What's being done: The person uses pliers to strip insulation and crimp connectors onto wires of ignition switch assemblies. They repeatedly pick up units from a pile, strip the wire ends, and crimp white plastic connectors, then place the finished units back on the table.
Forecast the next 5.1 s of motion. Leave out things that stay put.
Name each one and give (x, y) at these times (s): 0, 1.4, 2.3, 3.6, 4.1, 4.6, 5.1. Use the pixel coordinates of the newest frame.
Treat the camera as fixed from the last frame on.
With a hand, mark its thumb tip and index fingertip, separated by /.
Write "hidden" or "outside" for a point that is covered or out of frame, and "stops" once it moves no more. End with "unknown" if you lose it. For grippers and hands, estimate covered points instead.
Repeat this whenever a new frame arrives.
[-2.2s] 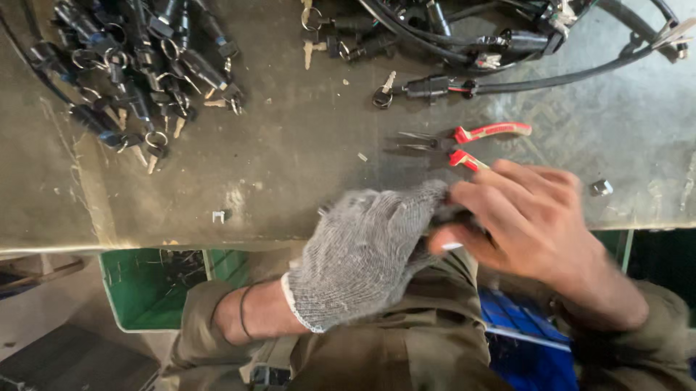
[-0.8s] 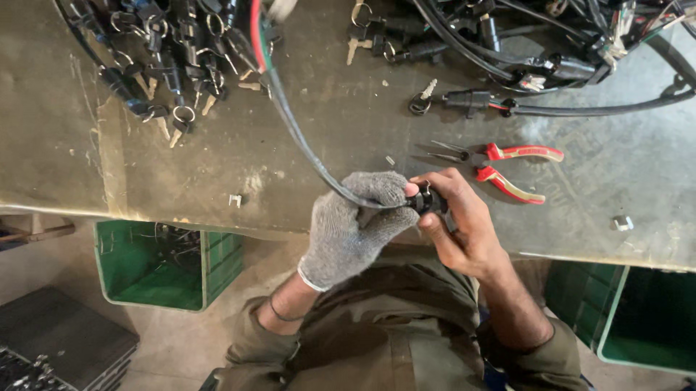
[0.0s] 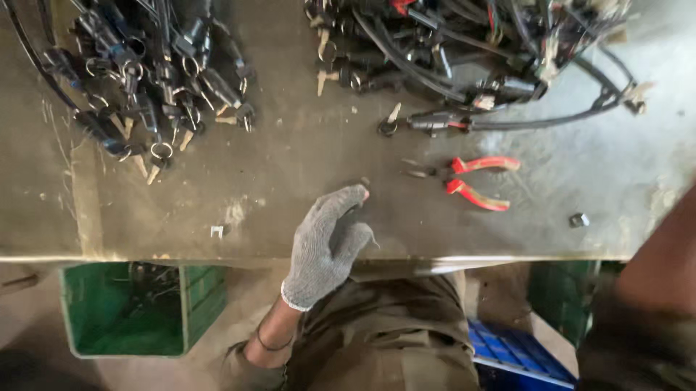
black ignition switch with cable and keys: (437, 121) (409, 217) (403, 218) (415, 199) (411, 206) (403, 213) (405, 209)
left hand: (372, 228)/(363, 191) (408, 237)/(417, 198) (408, 231)/(415, 198) (383, 227)/(379, 211) (389, 229)/(369, 193) (392, 216)/(393, 198) (403, 221)/(388, 192)
right hand: (572, 87)/(595, 46) (451, 230)/(438, 218) (469, 215)/(463, 212) (403, 213)/(407, 172) (416, 216)/(416, 187) (405, 225)/(410, 196) (411, 222)/(405, 195)

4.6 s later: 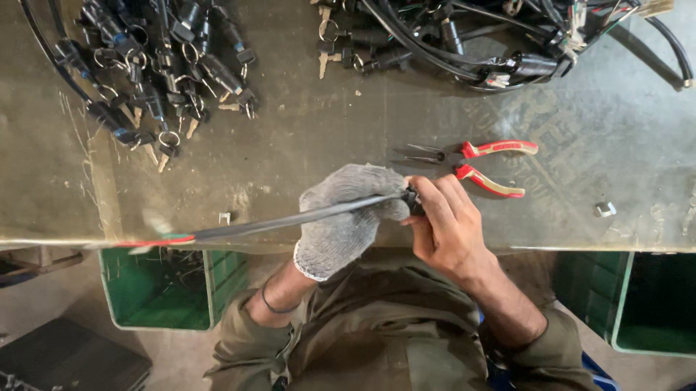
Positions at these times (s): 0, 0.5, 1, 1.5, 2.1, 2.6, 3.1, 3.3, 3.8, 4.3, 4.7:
red and yellow needle-nose pliers: (461, 160) (461, 160) (461, 160) (461, 160) (461, 160) (476, 166) (469, 189) (463, 188) (457, 189) (457, 185) (462, 203)
black ignition switch with cable and keys: (410, 199) (413, 195) (419, 191) (413, 222) (415, 184) (390, 190) (396, 209) (391, 206) (396, 209) (401, 219) (408, 214)
left hand: (396, 202)/(396, 183) (407, 208)/(390, 177) (412, 204)/(403, 165) (402, 243)/(414, 215) (407, 204)/(408, 167) (383, 201)/(397, 185) (380, 200)/(395, 184) (378, 198)/(390, 180) (388, 198)/(402, 178) (392, 206)/(408, 188) (399, 216)/(406, 183)
right hand: (413, 212)/(416, 181) (419, 208)/(411, 180) (421, 201)/(410, 203) (413, 231)/(401, 224) (424, 185)/(425, 172) (467, 182)/(484, 159) (465, 165)/(483, 154) (471, 161)/(479, 153) (469, 157)/(476, 156) (468, 150)/(471, 147) (488, 188)/(504, 187)

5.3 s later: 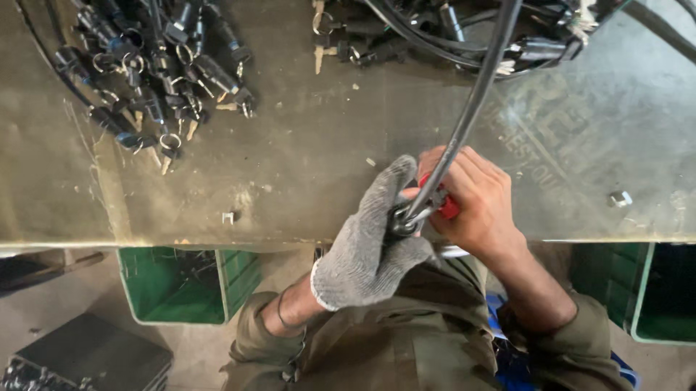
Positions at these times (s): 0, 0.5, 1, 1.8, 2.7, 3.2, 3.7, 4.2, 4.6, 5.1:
red and yellow needle-nose pliers: (437, 198) (435, 191) (436, 204) (421, 208) (430, 182) (464, 148) (464, 148) (540, 134) (524, 151) (463, 169)
black ignition switch with cable and keys: (402, 222) (387, 213) (390, 217) (389, 202) (389, 198) (109, 68) stops
black ignition switch with cable and keys: hidden hidden hidden hidden hidden (515, 35) (367, 214) (385, 137) (410, 183) (391, 173)
left hand: (425, 246)/(397, 163) (408, 222)/(381, 162) (400, 223)/(382, 175) (380, 208)/(373, 162) (401, 210)/(379, 154) (321, 148)/(274, 101) (374, 230)/(380, 194) (397, 152)/(383, 113) (412, 199)/(409, 152) (411, 187)/(383, 133)
right hand: (412, 193)/(431, 181) (424, 197)/(432, 169) (422, 198)/(445, 190) (413, 221)/(422, 196) (419, 188)/(438, 165) (508, 21)/(519, 13) (441, 159)/(476, 107) (585, 131)/(531, 121) (474, 154)/(467, 148) (449, 170)/(450, 146)

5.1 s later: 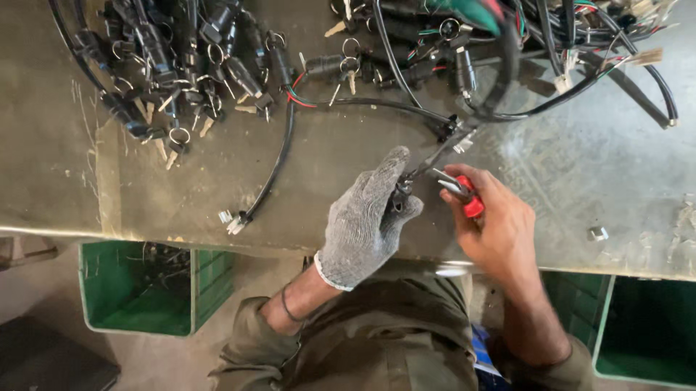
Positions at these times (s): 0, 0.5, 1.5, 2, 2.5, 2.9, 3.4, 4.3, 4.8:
red and yellow needle-nose pliers: (465, 194) (447, 212) (454, 168) stops
black ignition switch with cable and keys: (402, 190) (404, 223) hidden hidden hidden hidden hidden hidden hidden
black ignition switch with cable and keys: (282, 65) (282, 65) (336, 163) (410, 221) (411, 221) (499, 323) (409, 182) (430, 209) (427, 225)
left hand: (419, 205)/(401, 153) (412, 243)/(423, 192) (367, 179)/(360, 128) (425, 201)/(439, 176) (394, 226)/(407, 204) (495, 334)/(500, 324) (402, 194)/(407, 175) (421, 216)/(419, 171) (425, 240)/(439, 207)
right hand: (452, 194)/(455, 172) (446, 211)/(448, 196) (474, 123)/(458, 113) (368, 264)/(378, 246) (414, 244)/(409, 210) (634, 341)/outside (411, 202)/(433, 151) (435, 216)/(432, 192) (415, 226)/(422, 242)

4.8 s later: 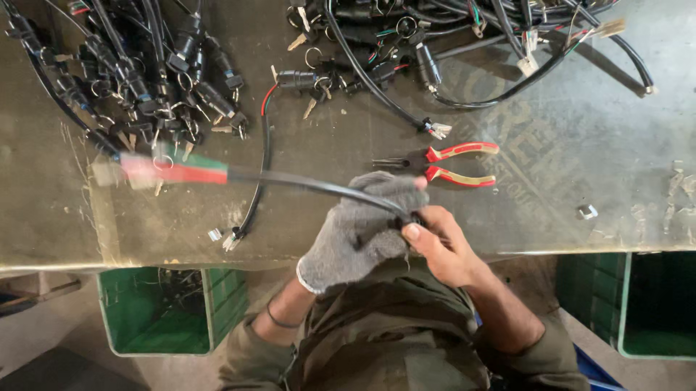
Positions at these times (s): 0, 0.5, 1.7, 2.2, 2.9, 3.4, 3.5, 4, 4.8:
red and yellow needle-nose pliers: (428, 164) (428, 164) (420, 204) (411, 205) (409, 210) (412, 168) (424, 156) (435, 157) (435, 157)
black ignition switch with cable and keys: (411, 222) (401, 224) (384, 218) (378, 219) (376, 213) (309, 205) (199, 181) hidden hidden
black ignition switch with cable and keys: hidden hidden hidden hidden hidden hidden hidden (413, 55) (413, 226)
left hand: (405, 237)/(414, 204) (398, 235)/(403, 224) (374, 213)/(380, 170) (397, 230)/(369, 176) (383, 231)/(367, 172) (343, 203)/(330, 178) (229, 151)/(218, 108) (331, 127)/(288, 73) (386, 192)/(408, 165)
right hand: (402, 224)/(412, 239) (406, 242)/(383, 226) (408, 211)/(408, 183) (406, 212)/(409, 191) (395, 216)/(412, 199) (390, 190)/(423, 154) (401, 183)/(430, 136) (439, 60)/(413, 58) (418, 254)/(415, 229)

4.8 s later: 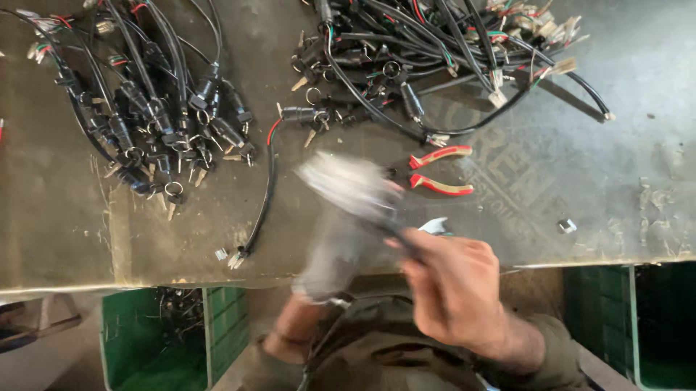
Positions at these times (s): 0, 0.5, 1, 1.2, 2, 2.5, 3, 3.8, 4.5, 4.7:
red and yellow needle-nose pliers: (411, 171) (411, 171) (411, 171) (411, 171) (411, 171) (411, 171) (411, 171) (428, 178) (409, 216) (401, 213)
black ignition switch with cable and keys: (400, 237) (423, 257) (420, 262) (375, 202) (400, 224) (410, 234) (399, 243) (387, 210) (379, 236) (372, 223)
left hand: (376, 207)/(395, 185) (410, 263)/(412, 229) (408, 257)/(411, 262) (363, 211)/(379, 200) (392, 234)/(384, 205) (403, 249)/(411, 210) (393, 248)/(398, 235) (375, 226)/(387, 210) (382, 254)/(381, 200) (391, 241)/(367, 183)
right hand: (406, 262)/(401, 238) (436, 272)/(424, 253) (652, 159)/(612, 155) (389, 211)/(401, 152) (405, 229)/(399, 207) (405, 234)/(397, 238) (405, 257)/(389, 257) (424, 197)/(436, 176) (394, 224)/(410, 207) (399, 225)/(407, 206)

